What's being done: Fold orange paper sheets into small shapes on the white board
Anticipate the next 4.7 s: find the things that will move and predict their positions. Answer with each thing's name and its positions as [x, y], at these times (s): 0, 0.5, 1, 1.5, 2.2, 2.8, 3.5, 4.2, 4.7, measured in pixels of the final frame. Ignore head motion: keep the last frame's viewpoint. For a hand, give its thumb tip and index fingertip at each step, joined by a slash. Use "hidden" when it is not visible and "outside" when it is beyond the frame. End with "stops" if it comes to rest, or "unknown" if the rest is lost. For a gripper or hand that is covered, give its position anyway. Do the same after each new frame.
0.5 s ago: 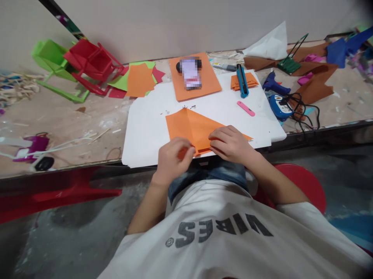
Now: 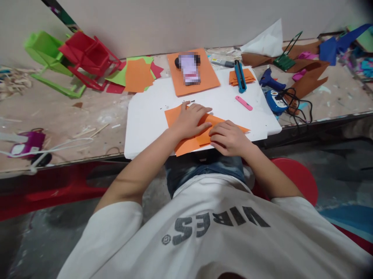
left hand: [210, 121]/[211, 110] [208, 123]/[211, 115] [206, 121]/[210, 113] [207, 121]/[210, 115] [206, 121]/[211, 115] [208, 126]/[212, 114] [208, 127]/[211, 115] [209, 127]/[213, 117] [208, 126]/[213, 123]
right hand: [210, 140]/[211, 143] [222, 128]/[223, 122] [237, 130]/[236, 126] [231, 129]/[231, 123] [230, 131]/[231, 125] [229, 130]/[231, 125] [229, 130]/[232, 125] [234, 127]/[238, 125] [235, 130]/[240, 125]

